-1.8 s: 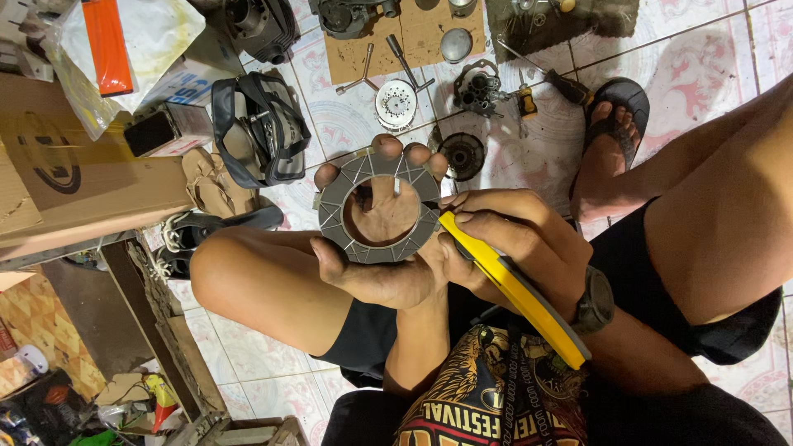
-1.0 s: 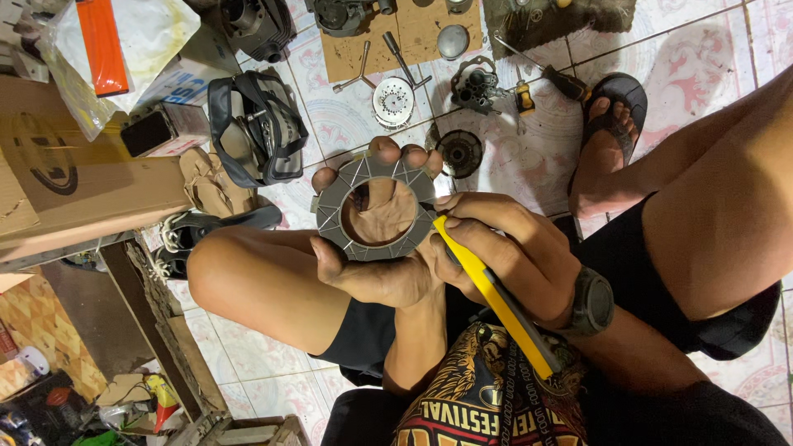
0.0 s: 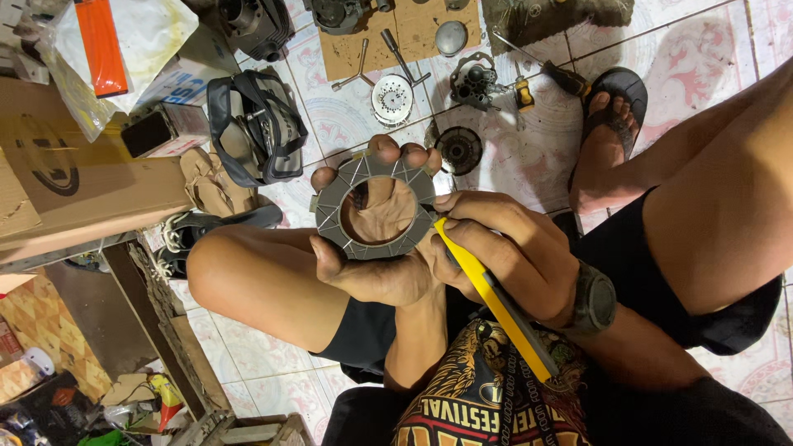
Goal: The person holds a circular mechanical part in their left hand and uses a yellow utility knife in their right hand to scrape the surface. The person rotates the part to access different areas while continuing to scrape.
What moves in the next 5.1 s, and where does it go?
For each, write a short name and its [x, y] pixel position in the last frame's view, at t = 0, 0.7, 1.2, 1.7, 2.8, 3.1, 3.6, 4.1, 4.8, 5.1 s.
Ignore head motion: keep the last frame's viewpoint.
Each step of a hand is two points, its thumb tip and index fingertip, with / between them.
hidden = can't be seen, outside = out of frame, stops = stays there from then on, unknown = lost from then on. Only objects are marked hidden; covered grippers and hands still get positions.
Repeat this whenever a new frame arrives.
grey ring-shaped clutch plates: [375, 204] [377, 205] [375, 204] [381, 203] [380, 209] [386, 210] [393, 205] [389, 201] [391, 204] [394, 205]
yellow utility knife: [498, 296] [502, 299] [506, 298] [507, 289] [529, 301] [568, 322] [533, 329] [587, 299] [569, 293] [561, 285]
left hand: [316, 248]/[331, 186] [318, 245]/[334, 186] [317, 243]/[333, 183] [320, 244]/[338, 181] [319, 252]/[334, 182] [321, 250]/[341, 181] [327, 243]/[351, 170] [320, 238]/[344, 167] [325, 244]/[347, 170] [328, 246]/[351, 171]
right hand: [440, 262]/[450, 232] [442, 263]/[455, 234] [443, 255]/[456, 233] [443, 251]/[454, 226] [453, 269]/[467, 238] [488, 260]/[468, 221] [491, 243]/[438, 213] [487, 259]/[479, 230] [470, 254]/[483, 238] [466, 249]/[478, 229]

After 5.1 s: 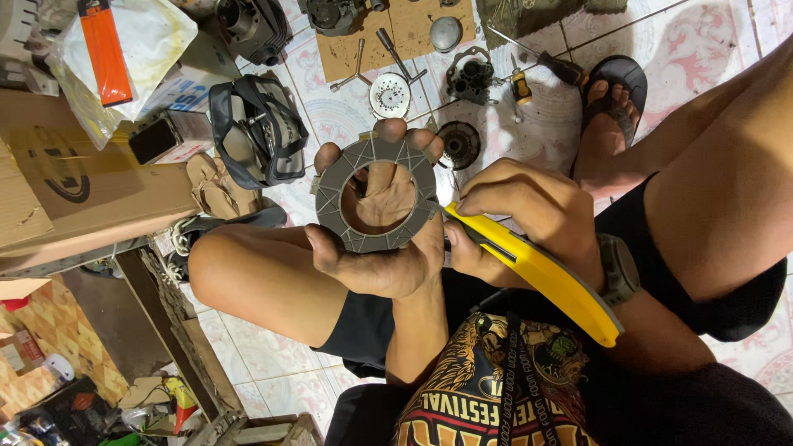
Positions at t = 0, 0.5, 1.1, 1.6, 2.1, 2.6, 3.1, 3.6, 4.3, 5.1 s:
grey ring-shaped clutch plates: [377, 195] [376, 193] [379, 194] [383, 185] [387, 177] [392, 181] [399, 174] [397, 182] stops
yellow utility knife: [540, 266] [544, 263] [547, 266] [557, 245] [590, 227] [548, 258] [538, 258] [521, 277] [496, 288] [492, 283]
left hand: [313, 235]/[333, 162] [312, 234]/[332, 160] [313, 235]/[336, 160] [306, 217]/[344, 137] [310, 198]/[371, 107] [315, 192]/[404, 121] [324, 174]/[395, 95] [328, 181]/[393, 135] [342, 178]/[397, 120] [343, 179]/[401, 124]
right hand: [447, 235]/[459, 215] [447, 236]/[458, 217] [452, 240]/[463, 216] [471, 220]/[494, 194] [477, 231]/[481, 207] [446, 247]/[459, 222] [442, 248]/[455, 224] [431, 256]/[440, 238] [420, 259]/[428, 238] [416, 253]/[424, 235]

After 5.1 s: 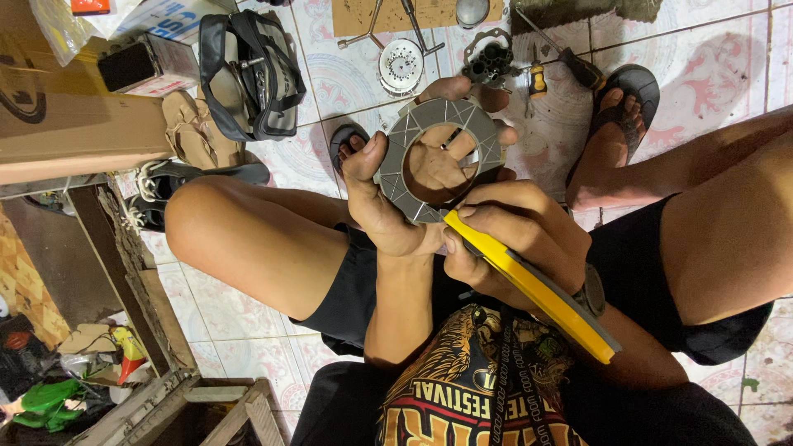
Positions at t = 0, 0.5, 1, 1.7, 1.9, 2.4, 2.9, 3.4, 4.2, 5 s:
yellow utility knife: [534, 281] [532, 281] [521, 283] [524, 286] [525, 287] [528, 292] [533, 287] [544, 289] [519, 328] [553, 262]
left hand: [377, 146]/[452, 94] [380, 146]/[456, 96] [381, 145]/[447, 97] [388, 145]/[459, 98] [389, 144]/[462, 100] [392, 144]/[465, 97] [390, 143]/[463, 99] [390, 144]/[460, 108] [392, 148]/[463, 105] [386, 145]/[466, 95]
right hand: [452, 239]/[466, 220] [449, 239]/[464, 217] [446, 239]/[460, 218] [450, 238]/[461, 218] [453, 239]/[464, 219] [456, 241]/[466, 224] [452, 240]/[461, 223] [459, 241]/[468, 228] [477, 246]/[438, 213] [456, 236]/[474, 212]

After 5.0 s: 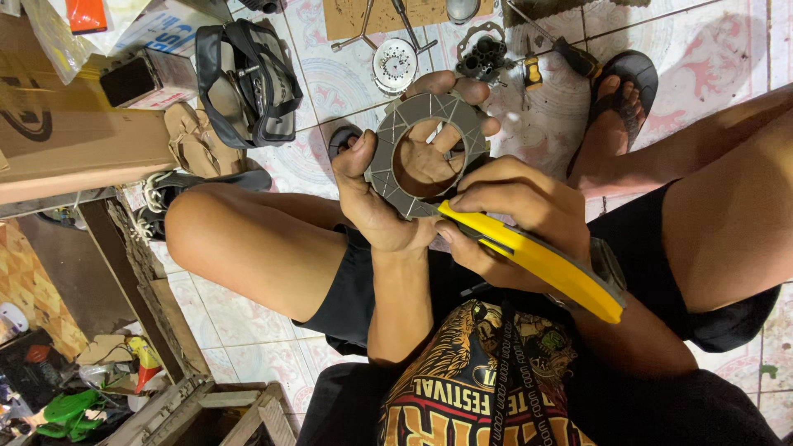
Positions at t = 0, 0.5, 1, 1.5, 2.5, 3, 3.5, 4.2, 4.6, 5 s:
grey ring-shaped clutch plates: [428, 155] [429, 155] [430, 154] [428, 152] [419, 146] stops
yellow utility knife: [535, 254] [544, 256] [552, 259] [552, 259] [548, 312] [540, 247] [518, 265] [512, 267] [508, 276] [510, 282]
left hand: [368, 145]/[445, 90] [370, 144]/[428, 111] [370, 143]/[442, 92] [363, 146]/[446, 84] [358, 145]/[429, 66] [353, 146]/[421, 68] [352, 145]/[419, 74] [351, 146]/[413, 84] [351, 150]/[411, 91] [353, 152]/[411, 95]
right hand: [439, 232]/[455, 207] [450, 231]/[463, 210] [451, 232]/[469, 212] [459, 237]/[475, 208] [472, 237]/[448, 215] [453, 232]/[468, 204] [440, 231]/[452, 213] [441, 233]/[445, 214] [443, 236]/[454, 221] [445, 244]/[453, 225]

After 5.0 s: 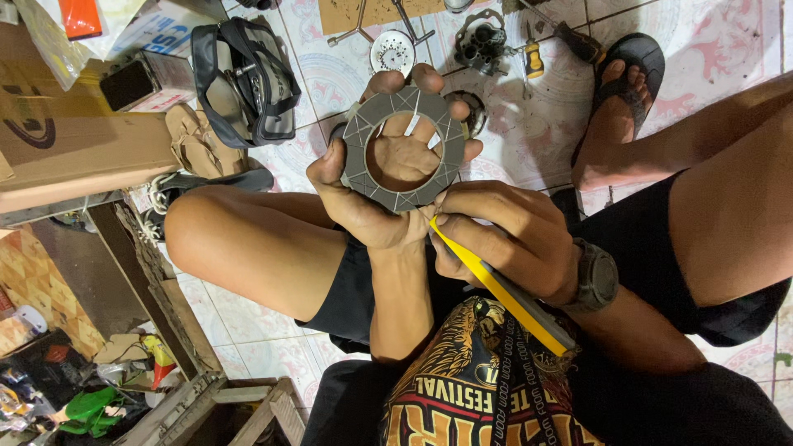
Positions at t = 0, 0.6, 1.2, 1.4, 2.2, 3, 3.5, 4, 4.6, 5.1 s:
grey ring-shaped clutch plates: [404, 147] [407, 148] [407, 148] [407, 148] [413, 149] [421, 152] [422, 151] [425, 153] [427, 152] [426, 146]
yellow utility knife: [502, 284] [510, 285] [515, 284] [517, 281] [527, 279] [547, 278] [540, 270] [545, 275] [552, 279] [530, 320]
left hand: [338, 154]/[396, 92] [342, 154]/[400, 93] [339, 151]/[403, 87] [341, 152]/[404, 88] [346, 151]/[414, 87] [357, 151]/[424, 88] [356, 151]/[424, 91] [359, 150]/[424, 89] [362, 151]/[431, 90] [361, 147]/[426, 81]
right hand: [436, 245]/[442, 226] [437, 243]/[444, 228] [442, 241]/[443, 230] [443, 242]/[445, 229] [449, 250]/[452, 224] [459, 244]/[464, 226] [457, 239]/[457, 217] [465, 239]/[465, 225] [468, 237]/[469, 226] [470, 248]/[500, 247]

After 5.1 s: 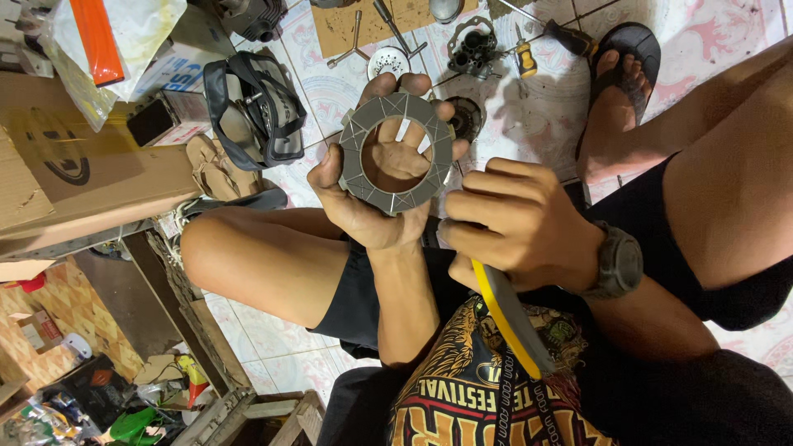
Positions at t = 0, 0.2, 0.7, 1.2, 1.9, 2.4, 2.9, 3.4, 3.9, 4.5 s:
grey ring-shaped clutch plates: [396, 152] [395, 152] [403, 155] [406, 155] [398, 146] [397, 145] [379, 155] [369, 165] [368, 168] [370, 173]
yellow utility knife: [506, 312] [549, 255] [522, 239] [535, 244] [553, 222] [562, 205] [548, 229] [525, 249] stops
left hand: [335, 158]/[390, 93] [330, 156]/[392, 92] [344, 156]/[401, 98] [344, 155]/[406, 91] [332, 159]/[370, 74] [318, 159]/[349, 106] [315, 197]/[316, 118] [288, 199]/[323, 128] [305, 203]/[322, 142] [308, 214]/[320, 148]
right hand: [444, 246]/[475, 243] [446, 239]/[454, 216] [436, 231]/[440, 204] [441, 233]/[447, 209] [456, 212]/[470, 184] [469, 185]/[487, 159] [452, 200]/[467, 177] [440, 217]/[450, 191] [441, 218]/[442, 188] [442, 214]/[446, 193]

